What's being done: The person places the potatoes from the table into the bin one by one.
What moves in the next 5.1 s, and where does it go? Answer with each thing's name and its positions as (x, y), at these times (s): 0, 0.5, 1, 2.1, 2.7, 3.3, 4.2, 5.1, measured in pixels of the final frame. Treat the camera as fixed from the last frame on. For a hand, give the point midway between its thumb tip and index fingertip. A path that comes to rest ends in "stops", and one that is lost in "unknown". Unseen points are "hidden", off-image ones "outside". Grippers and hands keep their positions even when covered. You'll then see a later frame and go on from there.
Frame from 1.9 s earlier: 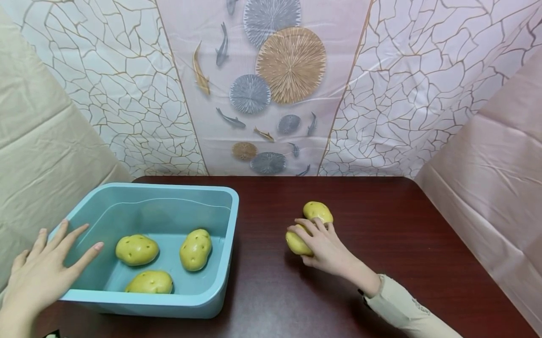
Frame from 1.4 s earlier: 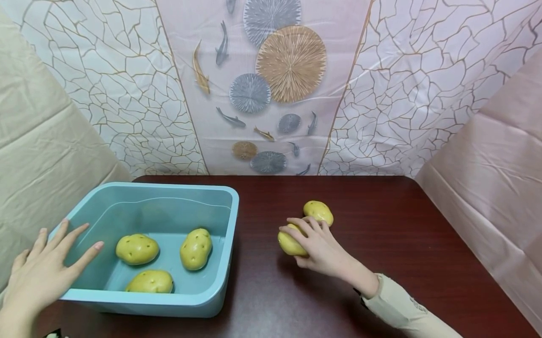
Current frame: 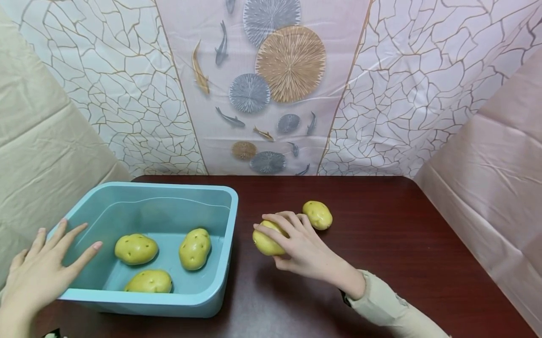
yellow potato: (270, 238) (261, 239) (252, 239) (240, 235) (230, 230) (216, 227) (195, 223) (171, 223)
right hand: (270, 239) (264, 239) (255, 240) (242, 237) (232, 233) (218, 229) (197, 227) (175, 226)

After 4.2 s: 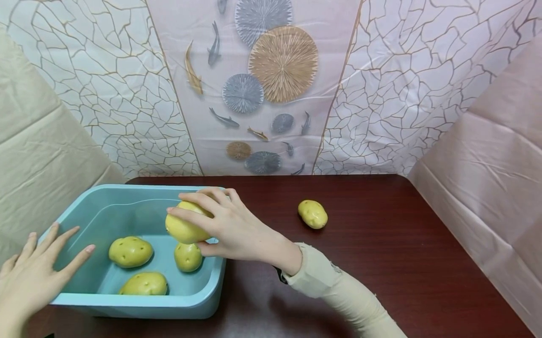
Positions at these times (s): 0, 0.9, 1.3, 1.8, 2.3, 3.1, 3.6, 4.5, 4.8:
yellow potato: (188, 223) (164, 224) (163, 222) (160, 220) (160, 220) (159, 220) (172, 283) stops
right hand: (191, 227) (169, 227) (167, 225) (163, 223) (162, 224) (162, 224) (156, 223) (170, 222) (178, 221)

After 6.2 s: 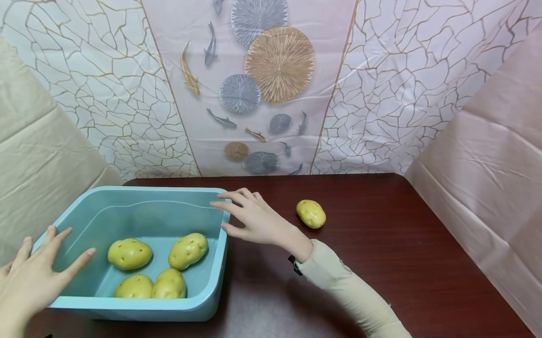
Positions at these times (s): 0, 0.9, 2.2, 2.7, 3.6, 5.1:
right hand: (224, 214) (244, 219) (273, 222) (284, 222) (300, 222) (311, 216)

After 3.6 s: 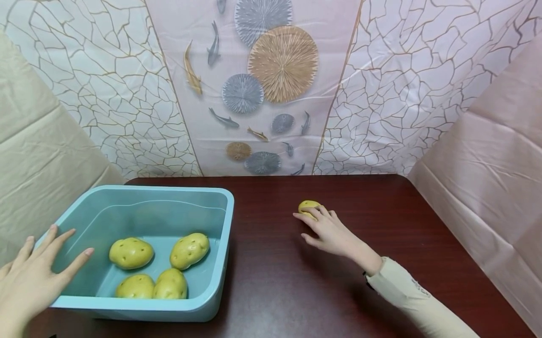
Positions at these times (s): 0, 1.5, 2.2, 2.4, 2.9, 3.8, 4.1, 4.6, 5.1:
right hand: (303, 223) (313, 217) (308, 215) stops

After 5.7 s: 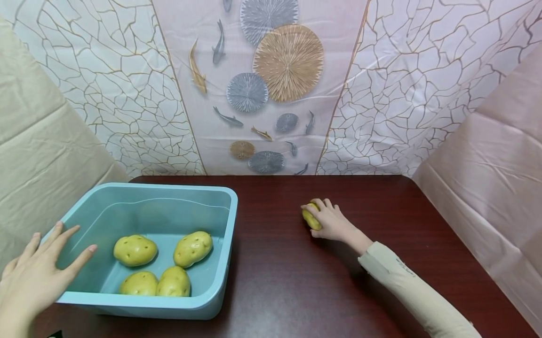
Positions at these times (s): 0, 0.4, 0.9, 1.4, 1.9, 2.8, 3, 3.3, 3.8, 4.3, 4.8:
yellow potato: (314, 216) (315, 218) (315, 220) (313, 223) (311, 225) (306, 231) (304, 232) (300, 234) (297, 237) (292, 238) (284, 237)
right hand: (311, 217) (312, 219) (312, 221) (308, 223) (307, 226) (301, 233) (299, 234) (296, 236) (293, 239) (287, 240) (279, 240)

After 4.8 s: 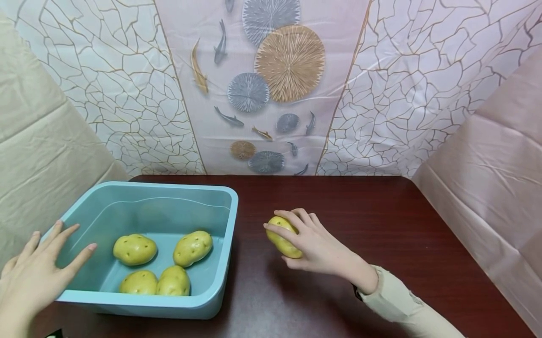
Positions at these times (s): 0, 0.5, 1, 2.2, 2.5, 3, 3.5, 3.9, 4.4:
yellow potato: (285, 237) (277, 235) (269, 234) (245, 235) (239, 234) (231, 237) (218, 239) (209, 237) (198, 235)
right hand: (280, 240) (271, 240) (263, 238) (238, 240) (234, 241) (223, 245) (210, 248) (200, 245) (190, 243)

